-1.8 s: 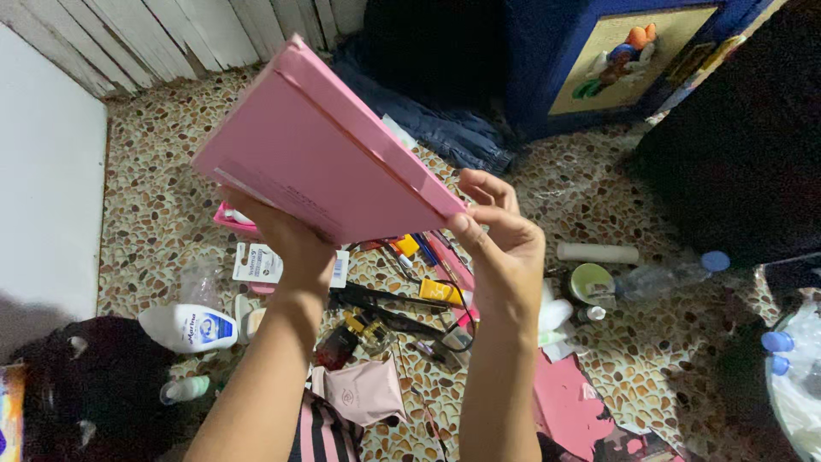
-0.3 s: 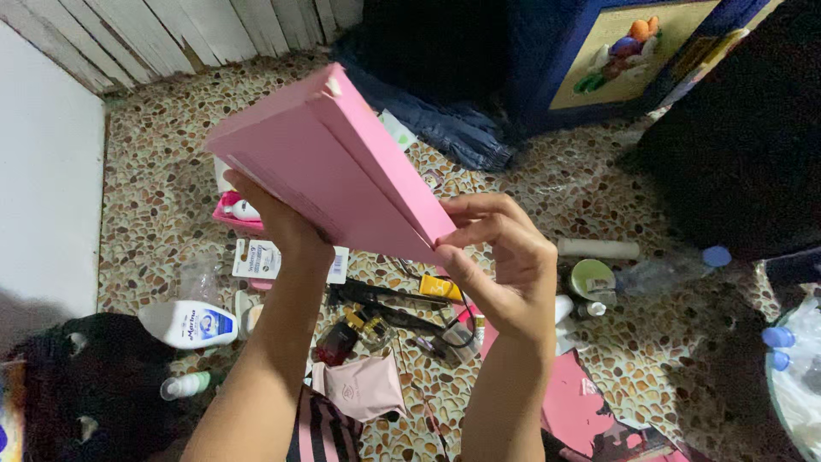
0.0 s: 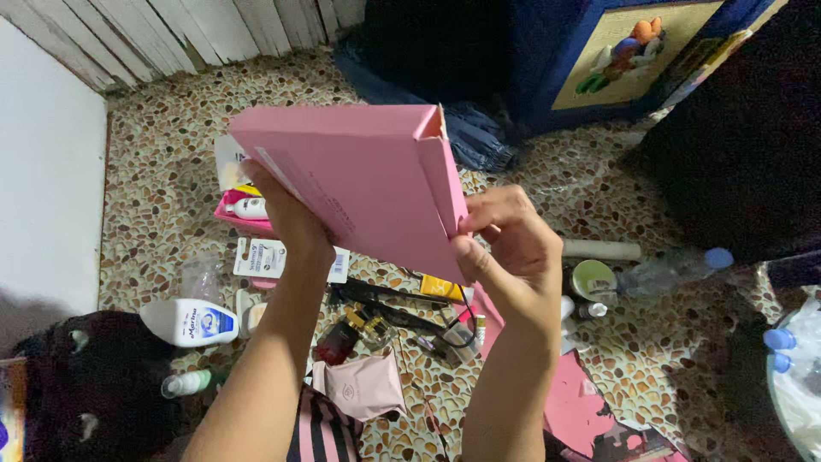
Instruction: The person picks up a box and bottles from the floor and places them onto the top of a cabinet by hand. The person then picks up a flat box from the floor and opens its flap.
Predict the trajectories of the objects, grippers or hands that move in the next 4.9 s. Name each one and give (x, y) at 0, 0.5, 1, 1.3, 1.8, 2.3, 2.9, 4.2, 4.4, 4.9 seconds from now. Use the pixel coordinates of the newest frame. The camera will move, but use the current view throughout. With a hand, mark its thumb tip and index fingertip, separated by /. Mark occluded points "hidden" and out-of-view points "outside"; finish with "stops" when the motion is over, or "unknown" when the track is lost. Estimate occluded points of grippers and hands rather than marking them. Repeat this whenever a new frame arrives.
flat pink cardboard box: (357, 193) (377, 217) (392, 217) (396, 218) (402, 223) (407, 220) (408, 226) (372, 239) (365, 238) (357, 236)
left hand: (245, 170)/(280, 142) (259, 164)/(303, 149) (283, 162)/(329, 165) (286, 162)/(332, 170) (289, 164)/(337, 173) (288, 162)/(335, 175) (297, 154)/(333, 197) (293, 193)/(296, 199) (288, 189)/(294, 195) (283, 191)/(287, 197)
right hand: (461, 242)/(468, 229) (464, 297)/(483, 214) (500, 237)/(507, 221) (501, 243)/(506, 234) (507, 244)/(513, 242) (514, 254)/(518, 252) (507, 257)/(507, 242) (425, 268)/(412, 203) (424, 270)/(411, 204) (418, 272)/(410, 197)

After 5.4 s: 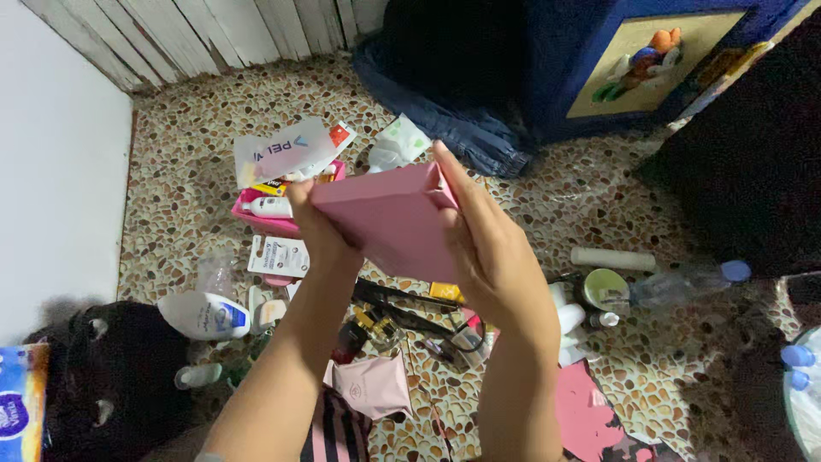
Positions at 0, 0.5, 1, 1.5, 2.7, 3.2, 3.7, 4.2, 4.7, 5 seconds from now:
flat pink cardboard box: (389, 222) (398, 181) (450, 236) (459, 250) (453, 257) (453, 257) stops
left hand: (305, 185)/(323, 190) (276, 189)/(309, 163) (382, 179)/(377, 157) (426, 201)/(425, 193) (450, 215)/(467, 191) (445, 215)/(461, 195) (440, 217)/(462, 196) (452, 217)/(465, 198) (446, 216)/(463, 200) (444, 221)/(465, 202)
right hand: (442, 212)/(444, 152) (517, 198)/(521, 192) (516, 218)/(554, 203) (515, 226)/(559, 203) (478, 242)/(518, 208) (477, 246)/(515, 208) (472, 247)/(499, 211) stops

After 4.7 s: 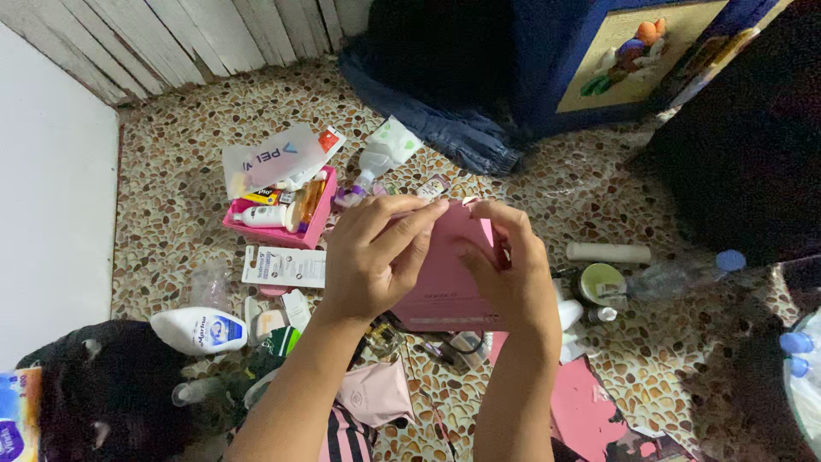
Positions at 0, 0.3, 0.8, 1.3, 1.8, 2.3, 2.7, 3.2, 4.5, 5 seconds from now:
flat pink cardboard box: (435, 266) (434, 267) (434, 262) (458, 246) (459, 251) (459, 256) (456, 258) (452, 262) (459, 265) (459, 266)
left hand: (427, 221)/(442, 205) (425, 226)/(445, 207) (431, 237)/(448, 212) (343, 184)/(359, 168) (367, 188)/(376, 177) (394, 214)/(401, 201) (392, 216)/(404, 204) (394, 220)/(404, 202) (399, 231)/(399, 207) (395, 224)/(396, 205)
right hand: (457, 250)/(481, 213) (455, 248)/(484, 211) (465, 243)/(486, 201) (527, 214)/(551, 193) (529, 220)/(554, 193) (528, 221)/(550, 198) (522, 224)/(546, 196) (518, 228)/(539, 199) (527, 224)/(546, 201) (526, 225)/(548, 203)

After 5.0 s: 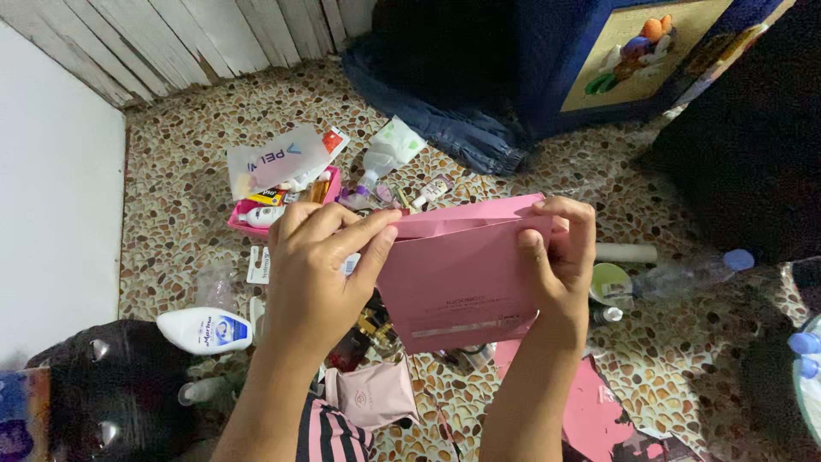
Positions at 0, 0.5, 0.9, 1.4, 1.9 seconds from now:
flat pink cardboard box: (459, 275) (459, 277) (456, 282) (449, 284) (447, 286)
left hand: (394, 235)/(395, 215) (390, 240)/(398, 226) (407, 245)/(418, 226) (411, 254)/(420, 236) (431, 266)/(448, 233)
right hand: (526, 232)/(548, 209) (531, 233)/(548, 209) (521, 239)/(539, 212) (510, 239)/(528, 212) (503, 238)/(523, 204)

